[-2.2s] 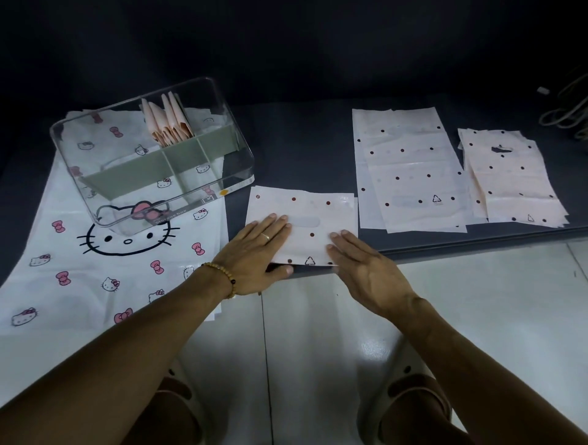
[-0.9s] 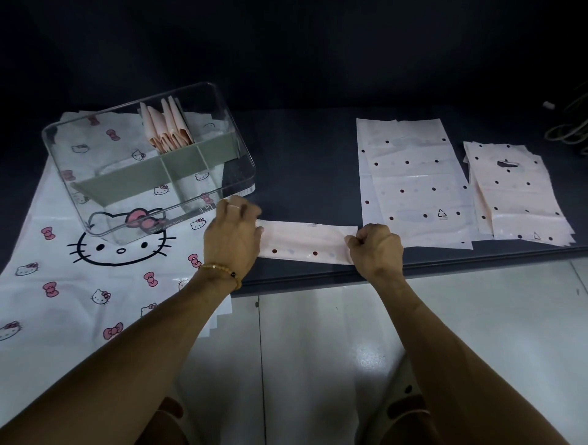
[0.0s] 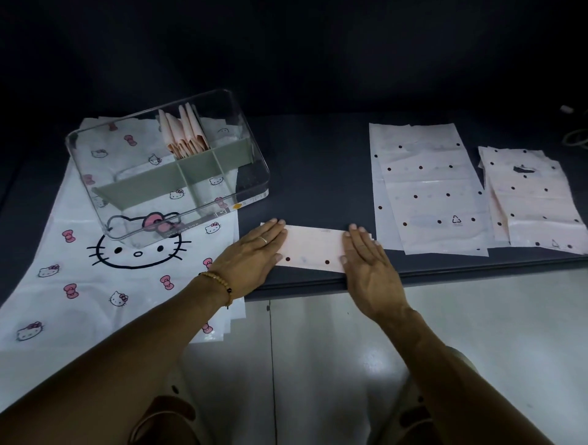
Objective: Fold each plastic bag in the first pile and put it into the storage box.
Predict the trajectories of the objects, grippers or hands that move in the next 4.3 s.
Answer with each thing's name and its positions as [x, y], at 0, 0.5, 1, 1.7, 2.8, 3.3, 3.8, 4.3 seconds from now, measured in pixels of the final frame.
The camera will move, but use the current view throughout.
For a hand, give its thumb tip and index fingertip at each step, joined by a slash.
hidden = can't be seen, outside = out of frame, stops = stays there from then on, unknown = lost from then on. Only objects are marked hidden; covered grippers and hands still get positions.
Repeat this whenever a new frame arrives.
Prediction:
pink polka-dot plastic bag: [312, 248] [309, 260] [313, 252] [306, 256] [306, 251] [309, 255] [306, 246] [260, 143]
left hand: [278, 251]/[284, 221] [289, 313]/[277, 275] [306, 278]/[301, 280] [297, 258]/[283, 256] [320, 255]/[332, 221] [290, 244]/[298, 220] [301, 231]/[301, 228] [206, 132]/[186, 129]
right hand: [344, 257]/[347, 231] [326, 288]/[327, 270] [323, 272]/[320, 280] [319, 247]/[325, 252] [326, 266]/[331, 239] [328, 266]/[331, 240] [330, 237]/[335, 217] [279, 147]/[275, 154]

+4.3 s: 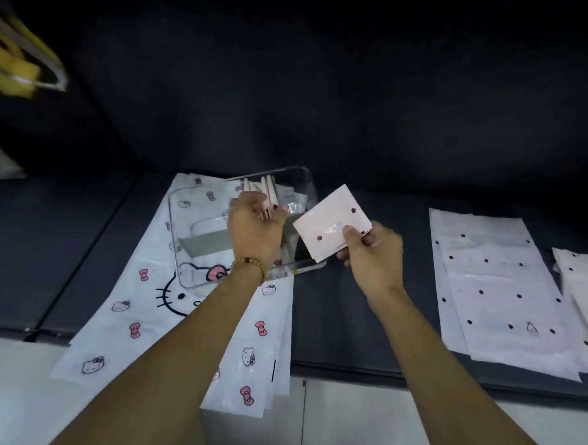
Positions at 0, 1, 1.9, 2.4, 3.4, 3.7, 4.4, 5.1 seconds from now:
pink polka-dot plastic bag: [332, 222] [264, 194] hidden hidden hidden hidden hidden hidden
pink polka-dot plastic bag: [501, 289] [501, 289] [501, 289] [488, 285] [384, 325] [376, 326] [371, 317] [375, 317]
left hand: [284, 206]/[267, 200] [252, 201]/[240, 194] [373, 286]/[376, 274] [483, 343]/[483, 312] [342, 306]/[344, 313] [342, 326]/[339, 322] [333, 314]/[324, 307] [364, 346]/[365, 308]
right hand: [349, 228]/[345, 234] [264, 201]/[271, 205] [484, 282]/[478, 277] [530, 354]/[536, 345] [443, 360]/[444, 352] [424, 336]/[426, 342] [437, 333]/[433, 353] [438, 342]/[440, 336]

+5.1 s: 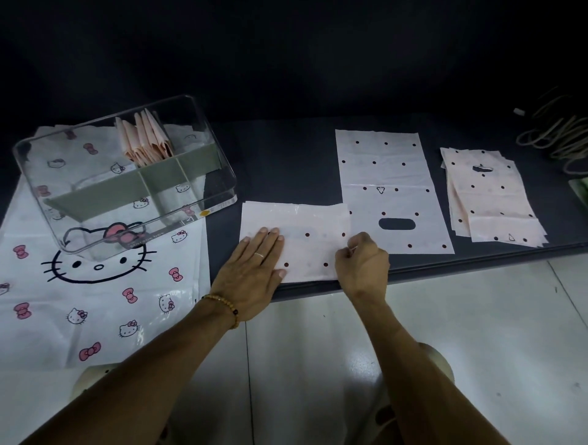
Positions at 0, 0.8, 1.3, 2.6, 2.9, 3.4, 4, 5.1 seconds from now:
pink polka-dot plastic bag: [296, 241] [300, 241] [299, 236] [295, 252] [296, 252] [294, 253] [291, 251] [283, 247]
left hand: [282, 267]/[280, 233] [288, 269]/[294, 242] [274, 243]/[275, 243] [246, 261]/[253, 236] [249, 261]/[256, 233] [249, 264]/[253, 239] [261, 289]/[267, 282] [276, 252]/[274, 230]
right hand: [348, 248]/[350, 243] [326, 276]/[325, 254] [328, 253]/[332, 263] [335, 234]/[347, 243] [256, 263]/[254, 234] [338, 254]/[338, 227] [293, 292]/[290, 275] [303, 240]/[307, 241]

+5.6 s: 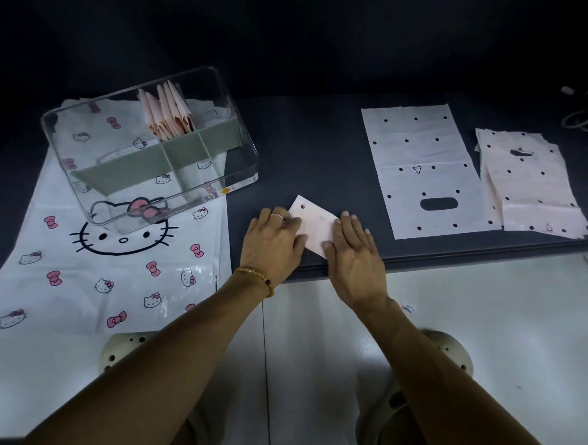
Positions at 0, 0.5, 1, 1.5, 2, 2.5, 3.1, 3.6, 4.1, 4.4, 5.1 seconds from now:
pink polka-dot plastic bag: [313, 226] [320, 229] [318, 231] [306, 200] [241, 107] [190, 82] [167, 103] [170, 101] hidden hidden hidden
pink polka-dot plastic bag: [424, 169] [424, 169] [424, 169] [424, 169] [424, 169] [424, 169] [424, 169] [424, 169] [424, 169] [423, 172] [369, 192]
left hand: [301, 234]/[293, 220] [311, 224]/[323, 201] [314, 206]/[326, 198] [299, 187]/[300, 186] [182, 96]/[166, 96] [156, 118]/[151, 117] [152, 113]/[149, 111] [149, 133]/[150, 125] [384, 204]/[380, 192] [414, 225]/[413, 197] [329, 205]/[327, 212]
right hand: [328, 243]/[337, 220] [328, 244]/[339, 218] [328, 244]/[339, 220] [322, 203]/[335, 186] [259, 116]/[255, 130] [210, 95]/[209, 111] [183, 107]/[183, 112] [228, 107]/[233, 97] [451, 206]/[463, 200] [442, 224]/[450, 218] [392, 241]/[380, 229]

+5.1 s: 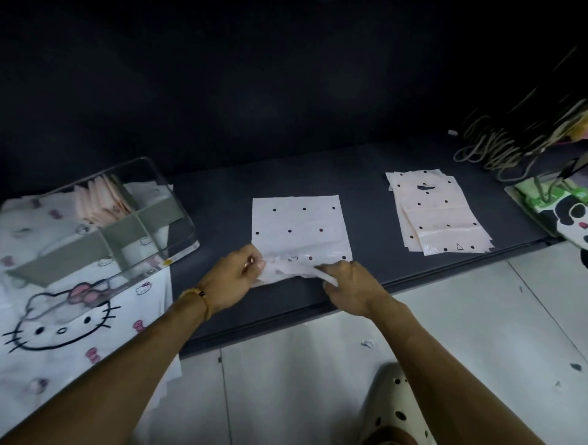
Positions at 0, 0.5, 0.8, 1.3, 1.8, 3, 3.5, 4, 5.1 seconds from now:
pink polka-dot plastic bag: [300, 241] [287, 261] [283, 259] [285, 257] [286, 257] [286, 257] [276, 276] [280, 275] [276, 290]
left hand: [261, 260]/[260, 268] [250, 269]/[251, 276] [241, 243]/[241, 263] [243, 259]/[233, 247] [264, 281]/[266, 251] [257, 260]/[257, 267] [231, 265]/[220, 279] [236, 280]/[244, 262] [252, 330]/[237, 307]
right hand: [325, 282]/[315, 273] [317, 263]/[313, 261] [322, 260]/[322, 267] [329, 263]/[328, 270] [289, 274]/[295, 252] [323, 267]/[323, 269] [316, 258]/[326, 268] [315, 256]/[327, 265] [288, 314]/[285, 299]

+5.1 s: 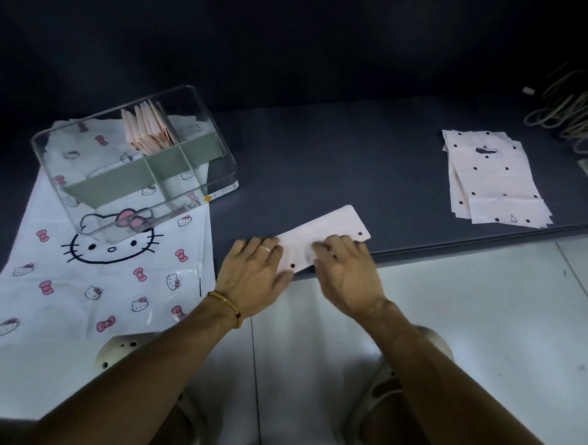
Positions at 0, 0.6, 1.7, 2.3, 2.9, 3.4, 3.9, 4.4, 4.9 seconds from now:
pink polka-dot plastic bag: [312, 239] [307, 228] [312, 231] [313, 233] [309, 237] [240, 172] [200, 112] [151, 124] [152, 118]
left hand: [287, 273]/[274, 251] [297, 247]/[295, 247] [300, 235]/[291, 226] [291, 228]/[303, 206] [305, 215]/[309, 215] [224, 161]/[220, 160] [155, 128]/[132, 131] [140, 138]/[122, 131] [141, 140]/[125, 126]
right hand: [324, 263]/[322, 249] [324, 239]/[328, 250] [332, 242]/[338, 223] [331, 244]/[338, 222] [330, 240]/[336, 216] [246, 172]/[250, 172] [209, 115]/[211, 114] [155, 134]/[160, 135] [159, 123]/[156, 117]

